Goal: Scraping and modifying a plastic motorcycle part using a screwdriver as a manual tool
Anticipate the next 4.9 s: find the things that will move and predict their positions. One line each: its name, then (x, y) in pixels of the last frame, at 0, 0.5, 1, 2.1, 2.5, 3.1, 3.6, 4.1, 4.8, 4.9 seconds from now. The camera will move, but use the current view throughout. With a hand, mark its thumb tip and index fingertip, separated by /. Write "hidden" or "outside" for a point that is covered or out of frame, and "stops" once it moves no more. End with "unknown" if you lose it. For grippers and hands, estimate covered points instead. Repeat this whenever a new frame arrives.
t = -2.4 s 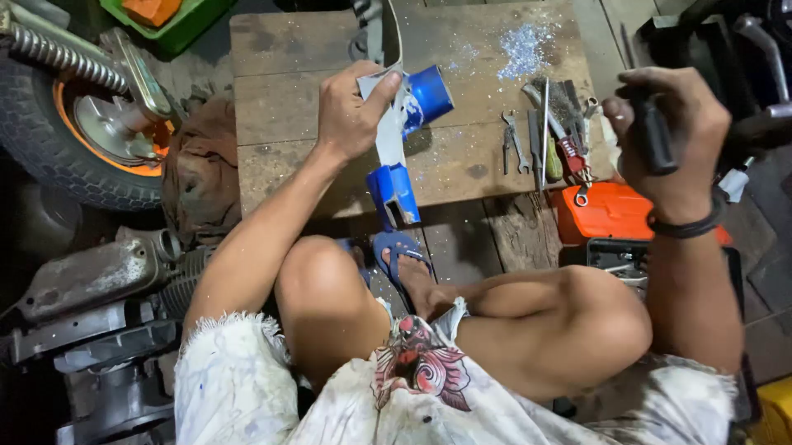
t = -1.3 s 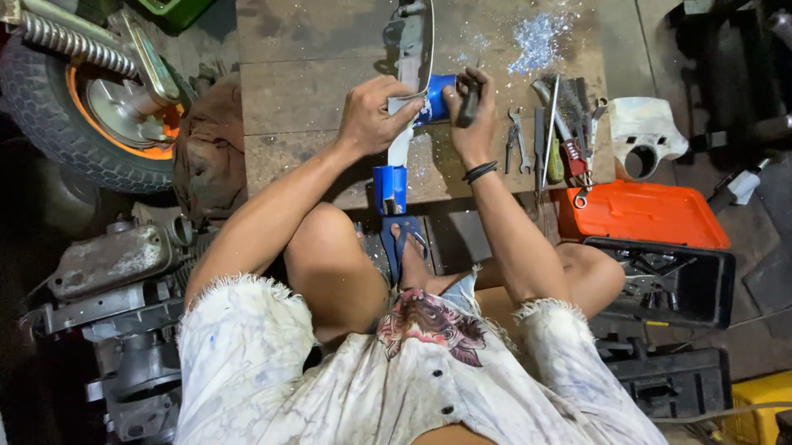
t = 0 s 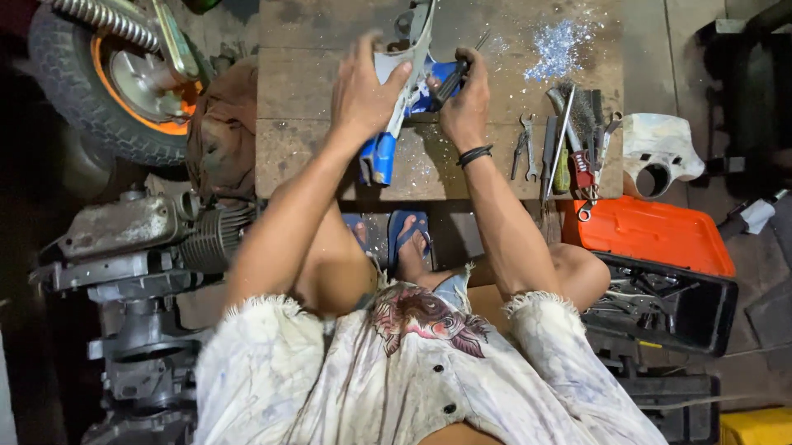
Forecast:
blue and grey motorcycle handlebar cover: (407, 89) (412, 99) (426, 87) (398, 73) stops
black-handled screwdriver: (458, 74) (467, 86) (469, 89) (473, 96) (461, 89) (462, 90) (465, 88) (470, 90) (471, 70) (474, 71)
left hand: (409, 64)/(381, 33) (353, 146)/(346, 133) (438, 93)/(419, 45) (407, 44)/(396, 51) stops
right hand: (430, 78)/(462, 50) (445, 80)/(470, 61) (453, 80)/(474, 64) (456, 83)/(455, 84) (443, 81)/(443, 81) (444, 80)/(441, 81) (446, 76)/(444, 79) (456, 77)/(450, 81) (455, 61)/(449, 70) (461, 60)/(454, 69)

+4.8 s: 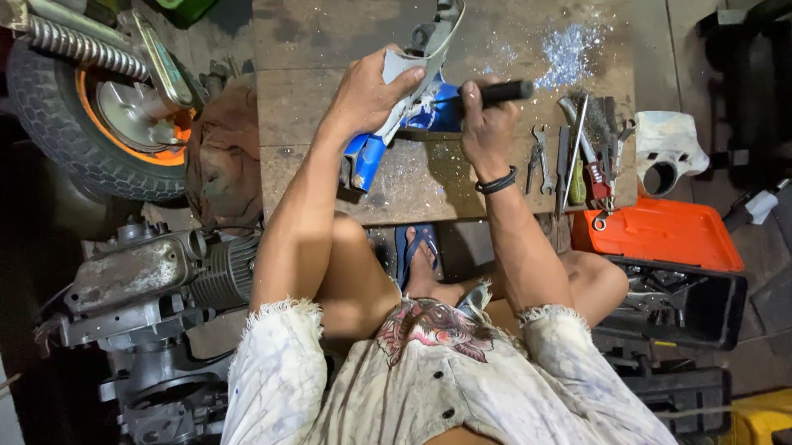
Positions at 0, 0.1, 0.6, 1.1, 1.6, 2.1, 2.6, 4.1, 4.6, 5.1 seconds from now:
black-handled screwdriver: (488, 94) (492, 95) (489, 87) (496, 89) (500, 90) (493, 92) (497, 95) (483, 108) (481, 129) (476, 128)
right hand: (472, 86)/(464, 92) (478, 85)/(469, 92) (473, 81)/(467, 90) (483, 78)/(470, 90) (491, 79)/(477, 87) (478, 82)/(468, 88) (481, 83)/(473, 85) (453, 101)/(463, 102) (457, 109)/(464, 112) (454, 108)/(460, 111)

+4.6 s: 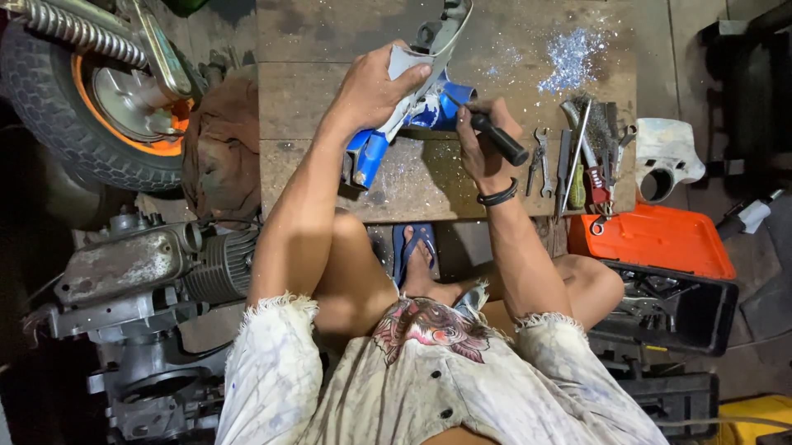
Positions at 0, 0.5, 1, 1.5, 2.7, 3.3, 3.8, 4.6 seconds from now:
black-handled screwdriver: (486, 129) (481, 128) (477, 128) (470, 129) (467, 154) (468, 140) (478, 132) (490, 135)
right hand: (463, 108)/(469, 111) (460, 107)/(466, 110) (455, 108)/(462, 116) (448, 117)/(457, 119) (450, 129)/(457, 135) (450, 122)/(456, 126) (454, 113)/(463, 125) (465, 114)/(471, 121)

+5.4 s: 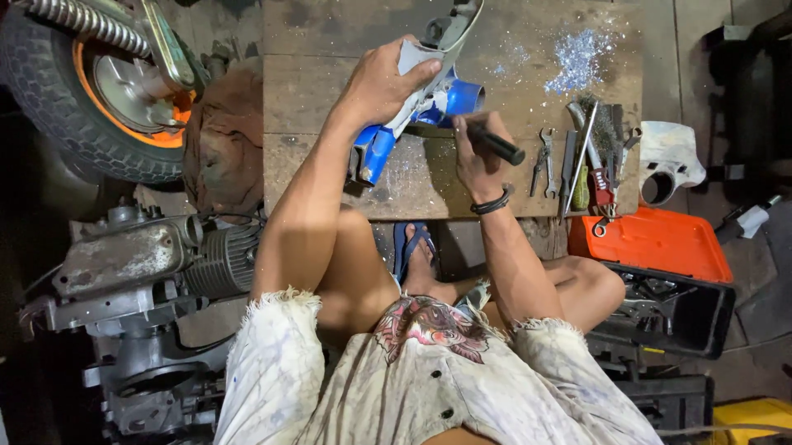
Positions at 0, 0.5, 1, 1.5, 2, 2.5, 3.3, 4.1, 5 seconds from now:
black-handled screwdriver: (483, 136) (475, 141) (479, 141) (470, 138) (471, 138) (463, 145) (463, 158) (461, 151) (461, 151)
left hand: (436, 63)/(426, 55) (437, 63)/(425, 51) (433, 61)/(414, 37) (434, 63)/(424, 53) (433, 62)/(423, 60) (433, 60)/(421, 63) (432, 60)/(420, 64) (433, 61)/(417, 70) (432, 60)/(422, 59)
right hand: (457, 118)/(464, 129) (455, 123)/(459, 129) (459, 118)/(465, 119) (450, 118)/(454, 119) (449, 120)/(452, 119) (441, 124)/(451, 128) stops

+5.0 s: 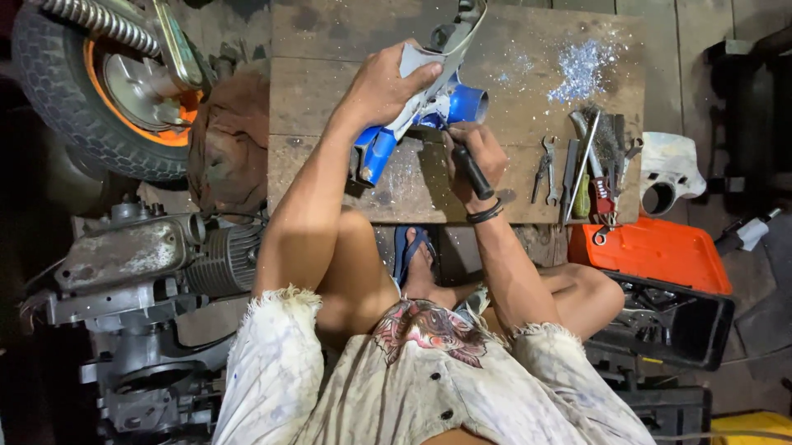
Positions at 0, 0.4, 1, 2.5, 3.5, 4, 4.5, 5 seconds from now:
black-handled screwdriver: (464, 157) (465, 167) (467, 174) (460, 173) (478, 174) (470, 173) (470, 158) (467, 156)
left hand: (438, 67)/(428, 66) (439, 66)/(428, 61) (439, 69)/(425, 73) (440, 67)/(424, 73) (451, 73)/(439, 72) stops
right hand: (445, 135)/(453, 136) (448, 139)/(453, 140) (450, 142)/(455, 148) (446, 142)/(456, 149) (473, 170)/(472, 148) (467, 155)/(465, 139) stops

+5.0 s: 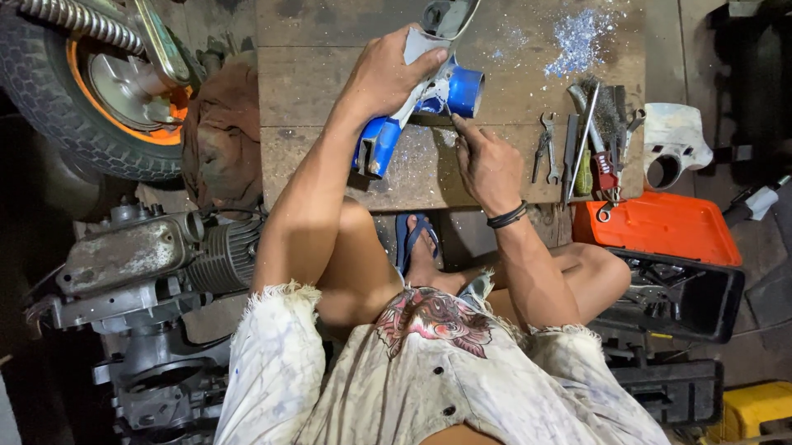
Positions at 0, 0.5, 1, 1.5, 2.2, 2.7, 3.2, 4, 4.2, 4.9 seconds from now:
black-handled screwdriver: (462, 138) (463, 138) (462, 137) (459, 132) (459, 129) (456, 130) (457, 129) (451, 132) (448, 130) (462, 125)
right hand: (462, 139)/(455, 118) (464, 141)/(455, 117) (464, 140)/(453, 113) (457, 134)/(447, 109) (458, 127)/(448, 105) (454, 129)/(445, 109) (450, 128)/(446, 105) (447, 129)/(441, 110) (444, 128)/(437, 104) (455, 121)/(448, 100)

